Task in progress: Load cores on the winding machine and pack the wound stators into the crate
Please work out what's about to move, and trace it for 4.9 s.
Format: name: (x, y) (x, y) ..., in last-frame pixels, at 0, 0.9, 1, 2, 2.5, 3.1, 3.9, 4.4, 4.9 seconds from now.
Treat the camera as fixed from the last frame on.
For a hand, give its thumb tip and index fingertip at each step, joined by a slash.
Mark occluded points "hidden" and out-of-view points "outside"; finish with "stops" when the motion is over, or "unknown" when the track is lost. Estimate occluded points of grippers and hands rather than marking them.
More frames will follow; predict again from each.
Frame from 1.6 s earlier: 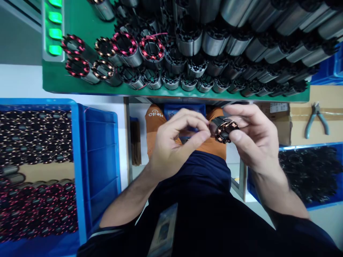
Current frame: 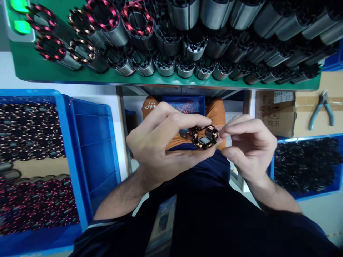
copper-wound stator: (205, 136) (207, 137) (208, 138) (211, 147) (208, 144) (211, 143) (215, 146) (39, 78) hidden
left hand: (218, 131)/(214, 127) (215, 133)/(218, 125) (217, 138)/(218, 128) (220, 158)/(224, 148) (214, 151)/(217, 142) (212, 148)/(220, 141) (210, 147)/(222, 153) (68, 91)/(65, 91) outside
right hand: (220, 144)/(227, 128) (210, 135)/(213, 126) (213, 135)/(212, 131) unknown

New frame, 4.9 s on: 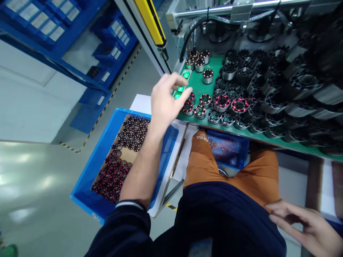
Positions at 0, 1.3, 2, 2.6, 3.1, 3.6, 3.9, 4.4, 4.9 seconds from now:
copper-wound stator: (208, 76) (280, 186) (284, 190) (275, 193) (267, 193) (254, 184) (256, 181) (259, 187) (262, 195)
left hand: (190, 92)/(188, 88) (271, 193)/(277, 197) (286, 190)/(271, 187) (278, 189)/(272, 191) (291, 218)/(296, 186) (287, 204)/(284, 182) (293, 205)/(286, 179) (290, 198)/(274, 182) (290, 204)/(278, 190)
right hand: (254, 209)/(254, 204) (301, 191)/(279, 172) (295, 204)/(296, 177) (276, 207)/(293, 173) (270, 199)/(279, 164) (318, 191)/(316, 187) (281, 202)/(288, 195) (273, 189)/(266, 179) (274, 199)/(280, 195)

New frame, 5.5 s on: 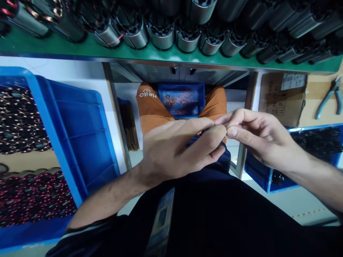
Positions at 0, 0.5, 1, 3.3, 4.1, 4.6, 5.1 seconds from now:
copper-wound stator: (210, 133) (214, 149) (214, 143) (204, 134) (171, 134) (157, 125) (176, 112)
blue-handled wire cutters: (333, 93) (333, 93) (333, 93) (333, 101) (204, 136) (198, 125) (206, 124)
left hand: (222, 148)/(227, 137) (222, 162)/(225, 146) (215, 149)/(225, 138) (221, 143)/(221, 142) (186, 130)/(174, 138) (179, 127)/(164, 130) (179, 104)/(179, 118)
right hand: (222, 140)/(226, 136) (240, 161)/(234, 152) (236, 163)/(254, 157) (314, 116)/(337, 108) (204, 150)/(187, 130) (199, 136)/(183, 122) (200, 123)/(191, 100)

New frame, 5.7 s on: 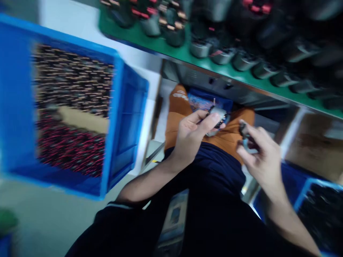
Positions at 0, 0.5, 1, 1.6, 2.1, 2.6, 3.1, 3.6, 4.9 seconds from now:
copper-wound stator: (217, 118) (59, 121) hidden hidden hidden hidden hidden hidden hidden
red-wound stator: (147, 14) (147, 14) (147, 14) (147, 4) (230, 127) (236, 135) (229, 134) (237, 120) (66, 124)
blue-handled wire cutters: (246, 136) hidden hidden (221, 145) (250, 148) (252, 149) (249, 147) (244, 140) hidden
left hand: (224, 113)/(217, 124) (67, 121)/(63, 120) (63, 103)/(49, 99) (168, 40)/(155, 20) (238, 139)/(236, 137) (252, 139)/(234, 139) (243, 140)/(231, 138) (257, 126)/(231, 126) (72, 121)/(67, 122)

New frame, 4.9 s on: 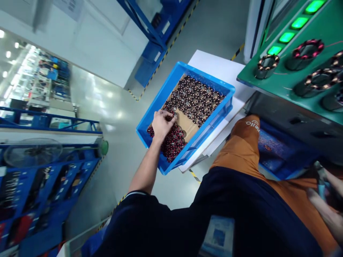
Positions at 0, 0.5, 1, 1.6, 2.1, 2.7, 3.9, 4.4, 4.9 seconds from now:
copper-wound stator: (266, 66) (266, 66) (279, 69) outside outside outside (324, 161) (172, 116) hidden
blue-handled wire cutters: hidden (301, 180) (322, 201) outside outside outside (339, 187) (315, 183) (299, 181)
left hand: (174, 118)/(172, 117) (215, 98)/(208, 83) (295, 92)/(277, 82) outside outside outside outside/(317, 162) (175, 119)/(173, 118) (183, 110)/(177, 105)

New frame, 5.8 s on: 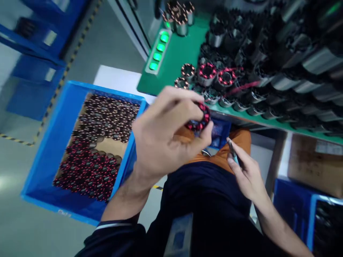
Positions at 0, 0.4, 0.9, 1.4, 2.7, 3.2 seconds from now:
red-wound stator: (198, 117) (216, 145) (216, 150) (213, 135) (140, 135) (92, 151)
blue-handled wire cutters: (233, 152) (237, 158) (236, 160) (238, 148) (228, 135) hidden
left hand: (202, 115)/(198, 121) (231, 151)/(220, 150) (229, 157)/(220, 157) (225, 139)/(213, 140) (147, 138)/(143, 137) (101, 148)/(97, 150)
right hand: (226, 158)/(224, 140) (229, 165)/(227, 140) (227, 165)/(224, 142) (229, 155)/(229, 131) (220, 143)/(229, 122) unknown

